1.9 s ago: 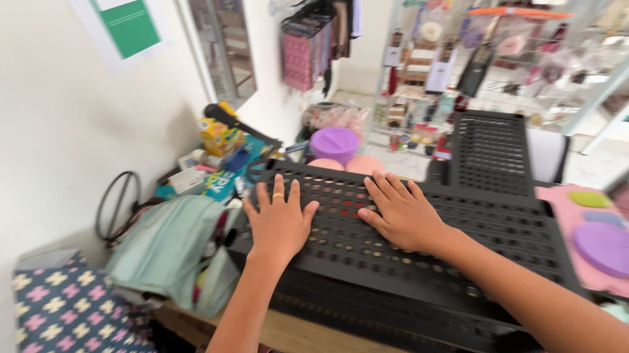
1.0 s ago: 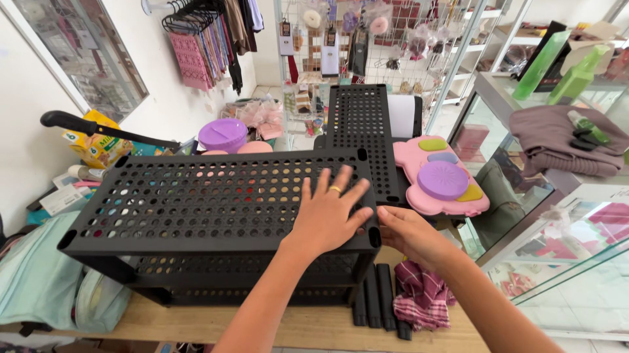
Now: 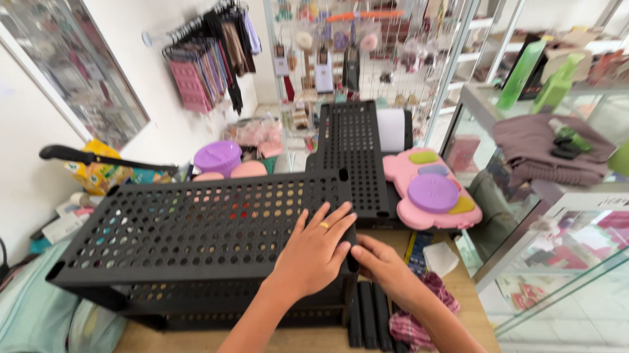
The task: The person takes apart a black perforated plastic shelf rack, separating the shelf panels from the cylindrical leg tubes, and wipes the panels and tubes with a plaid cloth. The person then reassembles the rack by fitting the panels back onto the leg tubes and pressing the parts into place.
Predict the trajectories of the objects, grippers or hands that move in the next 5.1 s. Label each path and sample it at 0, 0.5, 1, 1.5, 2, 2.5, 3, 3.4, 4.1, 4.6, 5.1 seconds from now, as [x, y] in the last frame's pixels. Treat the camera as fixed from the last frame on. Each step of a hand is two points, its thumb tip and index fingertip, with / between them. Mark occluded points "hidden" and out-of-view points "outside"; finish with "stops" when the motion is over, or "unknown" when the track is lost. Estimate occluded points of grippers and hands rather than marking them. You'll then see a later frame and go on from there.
left hand: [345, 245]/[350, 217] [347, 179]/[339, 160] [367, 169]/[350, 178] [364, 173]/[354, 178] [364, 178]/[350, 182] [362, 171]/[353, 178] [306, 194]/[303, 173] [190, 210]/[185, 189] [132, 209]/[132, 188] [158, 212]/[153, 194] [213, 216]/[201, 188]
right hand: [354, 251]/[343, 242] [367, 185]/[358, 177] [383, 169]/[356, 178] [372, 176]/[356, 181] [377, 172]/[358, 179] [374, 174]/[356, 179] [326, 178]/[338, 161] [296, 206]/[313, 173] [305, 205]/[320, 180] [286, 208]/[305, 186] [234, 214]/[257, 187]

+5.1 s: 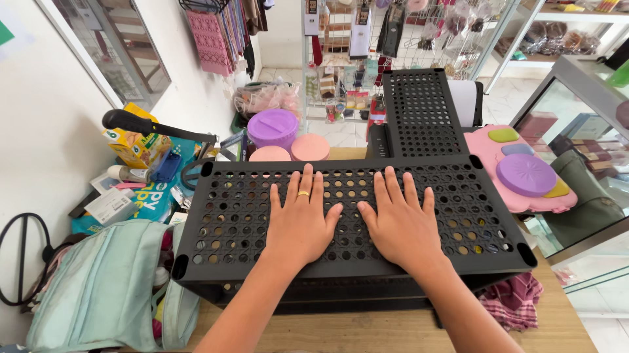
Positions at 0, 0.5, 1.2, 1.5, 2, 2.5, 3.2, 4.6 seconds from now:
maroon plaid cloth: [513, 301] [513, 301] [513, 301] [513, 301] [513, 301] [507, 279] [548, 167] [357, 180]
left hand: [338, 207]/[316, 173] [241, 202]/[221, 172] [191, 200]/[193, 203] [202, 199]/[190, 196] [458, 192]/[440, 149] [476, 163]/[454, 143] [343, 166]/[327, 154] [172, 178]/[181, 179]
right hand: [362, 205]/[382, 172] [454, 201]/[466, 175] [488, 192]/[482, 172] [491, 194]/[487, 179] [518, 251]/[518, 239] [490, 317]/[492, 273] [561, 174]/[551, 146] [323, 201]/[332, 169]

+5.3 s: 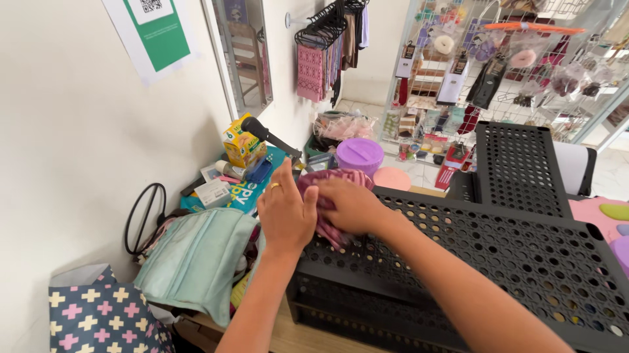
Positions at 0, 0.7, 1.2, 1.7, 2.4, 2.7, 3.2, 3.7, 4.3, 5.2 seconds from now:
maroon plaid cloth: [332, 196] [346, 211] [552, 255] [305, 232] [611, 288] outside outside outside outside outside
left hand: [316, 185]/[285, 158] [312, 185]/[278, 166] [287, 180]/[283, 182] [202, 183]/[243, 164] [457, 255]/[435, 216] [460, 253]/[439, 213] [619, 298]/[584, 249] outside/[614, 251] outside outside/[600, 215]
right hand: [321, 213]/[315, 198] [326, 207]/[340, 178] [540, 253]/[562, 229] [272, 251]/[283, 209] [585, 292]/[594, 257] outside/[627, 276] outside outside outside outside

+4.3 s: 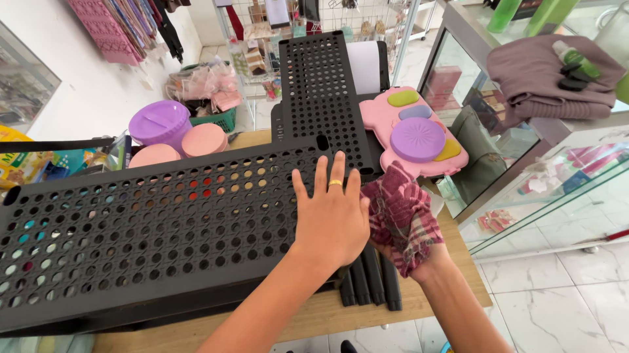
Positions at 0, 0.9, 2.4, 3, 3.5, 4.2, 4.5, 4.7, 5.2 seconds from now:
maroon plaid cloth: [403, 218] [401, 168] [340, 192] [440, 253] [452, 257] [478, 267] [485, 268] [481, 261] [428, 261]
black plastic leg tube: [390, 282] [390, 282] [390, 282] [390, 282] [390, 282] [392, 296] [405, 276] [411, 273] [420, 309]
left hand: [362, 202]/[350, 172] [359, 136]/[333, 122] [172, 187]/[149, 162] [443, 245]/[439, 208] [405, 250]/[407, 241] [394, 264]/[388, 248] [411, 262]/[390, 247] [407, 256]/[411, 254] [419, 264]/[438, 272]
right hand: [412, 202]/[390, 193] [419, 158]/[393, 152] [344, 190]/[344, 163] [433, 241]/[448, 225] [468, 254]/[466, 240] [499, 272]/[488, 267] [507, 274]/[495, 268] [511, 264]/[495, 259] [432, 260]/[443, 233]

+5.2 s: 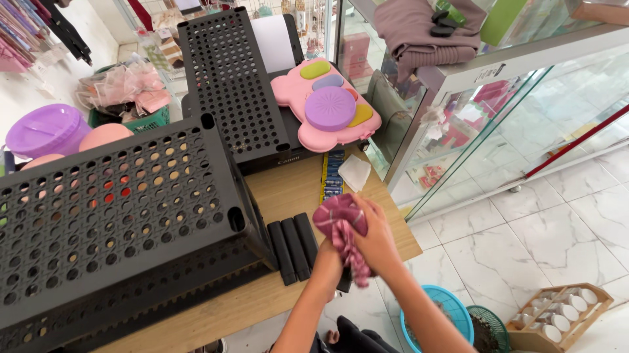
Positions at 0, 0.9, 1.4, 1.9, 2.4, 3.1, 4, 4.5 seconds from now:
maroon plaid cloth: [342, 227] [401, 198] [428, 183] [340, 212] [344, 220] [392, 215] [373, 207] [357, 196]
black plastic leg tube: [345, 275] [355, 250] [343, 250] [333, 212] [324, 178] [337, 186] [319, 165] [317, 156]
left hand: [340, 232]/[358, 236] [346, 232]/[362, 227] [337, 238]/[355, 228] [328, 203]/[346, 202] [316, 179]/[338, 177] [328, 175]/[333, 171] [328, 161]/[325, 152] [318, 155]/[346, 158]
right hand: [345, 225]/[353, 197] [409, 188]/[404, 175] [431, 164]/[425, 162] [349, 211]/[348, 189] [348, 237]/[350, 204] [410, 205]/[399, 196] [373, 203]/[369, 194] [361, 194]/[369, 173]

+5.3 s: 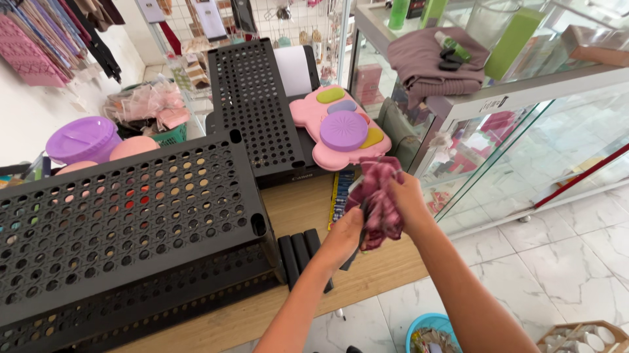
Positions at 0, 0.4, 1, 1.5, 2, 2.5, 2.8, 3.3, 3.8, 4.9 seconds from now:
maroon plaid cloth: [378, 199] [376, 240] [369, 246] [369, 246] [369, 246] [369, 246] [369, 246] [369, 246] [369, 246] [379, 247]
black plastic leg tube: [354, 247] [341, 227] [379, 179] [309, 100] [263, 97] [253, 89] [231, 92] stops
left hand: [364, 208]/[374, 212] [342, 218]/[338, 218] [376, 172]/[370, 166] [241, 110]/[233, 105] [211, 128]/[217, 121] [216, 133]/[220, 126] [217, 135]/[219, 128] [215, 133]/[217, 125] [214, 133]/[214, 126] [358, 243]/[359, 237]
right hand: [387, 178]/[383, 179] [377, 217]/[396, 213] [394, 153]/[364, 166] [304, 70]/[297, 81] [252, 76]/[256, 86] [228, 69]/[243, 68] [201, 85]/[223, 77] [200, 89]/[218, 79] [202, 95]/[220, 86] [363, 249]/[366, 220]

